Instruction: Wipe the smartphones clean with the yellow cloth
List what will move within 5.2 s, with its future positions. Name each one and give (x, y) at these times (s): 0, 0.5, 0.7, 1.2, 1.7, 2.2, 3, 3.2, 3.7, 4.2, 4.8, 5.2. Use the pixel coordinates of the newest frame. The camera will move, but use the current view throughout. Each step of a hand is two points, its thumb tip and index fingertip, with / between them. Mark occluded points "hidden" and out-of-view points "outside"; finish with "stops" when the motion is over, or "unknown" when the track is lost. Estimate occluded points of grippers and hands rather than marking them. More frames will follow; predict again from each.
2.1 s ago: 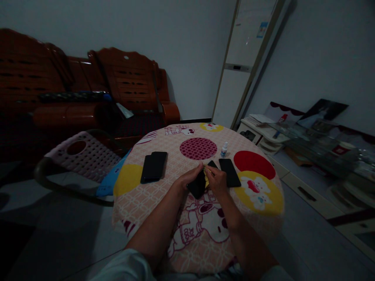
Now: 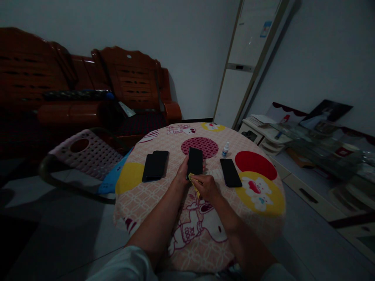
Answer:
teal smartphone: (195, 164) (193, 164) (198, 170) (194, 168) (200, 172) (197, 169) (201, 170) (203, 171) (202, 178) (198, 169) (199, 174) (197, 171)
yellow cloth: (195, 187) (201, 183) (206, 179) (200, 185) (208, 177) (198, 187) (198, 188) (202, 184) (205, 181) (198, 187) (208, 177) (205, 180)
left hand: (189, 155)/(201, 158) (189, 156)/(200, 161) (196, 160)/(204, 166) (193, 158)/(202, 164) (199, 162)/(205, 169) (196, 161)/(205, 166) (200, 162)/(207, 167) (201, 163)/(207, 171) (200, 161)/(207, 173) (193, 158)/(204, 166) (197, 159)/(207, 170) (195, 158)/(204, 167)
right hand: (193, 180)/(188, 179) (198, 177)/(194, 176) (204, 172)/(200, 171) (197, 179)/(193, 178) (207, 170)/(203, 168) (195, 179)/(190, 179) (193, 181)/(189, 180) (199, 175)/(195, 172) (203, 173)/(199, 170) (194, 181)/(190, 180) (207, 171)/(203, 168) (203, 173)/(199, 171)

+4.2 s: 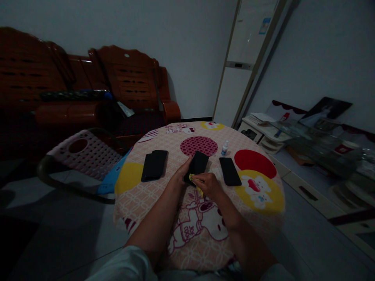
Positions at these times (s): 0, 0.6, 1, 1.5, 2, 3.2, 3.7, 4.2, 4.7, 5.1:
teal smartphone: (197, 168) (199, 173) (197, 171) (197, 170) (200, 182) (199, 169) (200, 172) (201, 175) (203, 180) (202, 180)
yellow cloth: (197, 187) (208, 176) (204, 179) (204, 180) (212, 173) (209, 175) (208, 175) (211, 175) (214, 172) (214, 172)
left hand: (192, 157)/(203, 165) (196, 159)/(206, 169) (194, 158)/(203, 166) (195, 158)/(203, 168) (204, 163)/(213, 176) (198, 161)/(202, 166) (202, 161)/(206, 170) (203, 163)/(212, 168) (210, 167)/(215, 172) (209, 167)/(215, 172)
right hand: (194, 180)/(189, 179) (206, 170)/(202, 167) (202, 172)/(198, 171) (203, 172)/(198, 171) (212, 166)/(209, 164) (208, 167)/(206, 164) (208, 167)/(206, 164) (212, 166)/(209, 163) (216, 165)/(213, 161) (215, 165)/(212, 161)

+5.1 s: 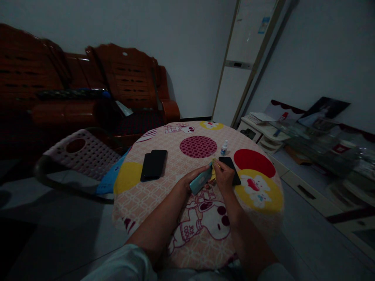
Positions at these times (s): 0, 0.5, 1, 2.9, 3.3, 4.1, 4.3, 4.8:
yellow cloth: (213, 172) (214, 171) (214, 174) (206, 176) (207, 176) (210, 176) (214, 174) (209, 176)
left hand: (208, 167)/(214, 171) (208, 167)/(214, 171) (206, 166)/(212, 168) (205, 163)/(210, 164) (202, 162)/(209, 169) (203, 164)/(213, 170) (205, 165)/(216, 175) (200, 162)/(209, 168)
right hand: (215, 164)/(212, 160) (217, 163)/(214, 161) (215, 164)/(213, 164) (207, 167)/(205, 163) (208, 167)/(205, 164) (211, 166)/(208, 165) (216, 164)/(212, 163) (209, 168)/(205, 166)

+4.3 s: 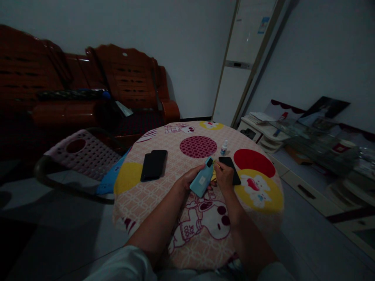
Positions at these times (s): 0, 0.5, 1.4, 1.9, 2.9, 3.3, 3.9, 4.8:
teal smartphone: (202, 177) (199, 174) (196, 170) (199, 172) (202, 176) (202, 173) (195, 165) (192, 163)
yellow cloth: (214, 174) (209, 177) (208, 179) (208, 177) (207, 176) (202, 181) (194, 191) (199, 184)
left hand: (204, 165)/(216, 175) (199, 162)/(209, 169) (195, 160)/(204, 164) (197, 160)/(208, 165) (201, 160)/(214, 169) (199, 158)/(212, 168) (190, 155)/(204, 158) (186, 153)/(199, 155)
right hand: (215, 164)/(212, 163) (209, 168)/(205, 166) (206, 170)/(203, 167) (206, 169)/(203, 167) (206, 168)/(203, 164) (199, 173)/(195, 170) (188, 183)/(183, 181) (194, 177)/(190, 175)

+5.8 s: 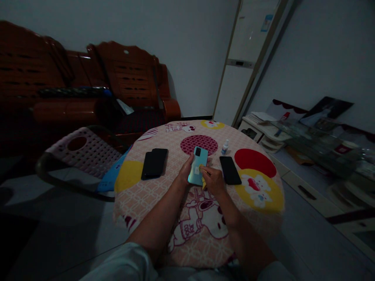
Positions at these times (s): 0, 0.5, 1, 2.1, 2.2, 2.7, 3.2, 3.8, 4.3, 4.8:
left hand: (194, 154)/(210, 159) (194, 155)/(210, 161) (196, 156)/(212, 162) (198, 157)/(212, 164) (198, 157)/(212, 164) (185, 153)/(200, 157) (193, 157)/(206, 161) (187, 154)/(201, 157) (195, 158)/(206, 164) (189, 157)/(197, 160)
right hand: (202, 171)/(197, 169) (201, 172)/(196, 169) (200, 172)/(196, 169) (200, 172)/(195, 168) (199, 173)/(195, 169) (197, 175)/(193, 172) (204, 169)/(200, 166) (196, 176)/(192, 174) (206, 168)/(203, 165) (201, 172)/(198, 168)

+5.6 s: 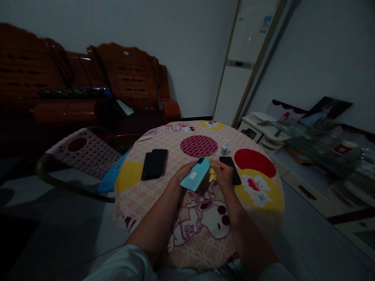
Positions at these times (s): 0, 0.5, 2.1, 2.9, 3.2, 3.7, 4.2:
teal smartphone: (196, 174) (193, 168) (190, 164) (188, 163) (194, 160) (204, 171) (207, 174)
yellow cloth: (212, 174) (204, 179) (188, 183) (189, 186) (193, 185) (207, 172) (218, 169)
left hand: (198, 162)/(203, 167) (193, 159)/(197, 162) (183, 159)/(190, 156) (178, 156)/(192, 156) (194, 156)/(200, 158) (209, 164)/(211, 159) (214, 178)/(220, 163)
right hand: (212, 164)/(210, 161) (202, 170)/(200, 166) (188, 180)/(181, 175) (187, 182)/(181, 179) (192, 178)/(185, 175) (209, 167)/(204, 161) (222, 161)/(220, 156)

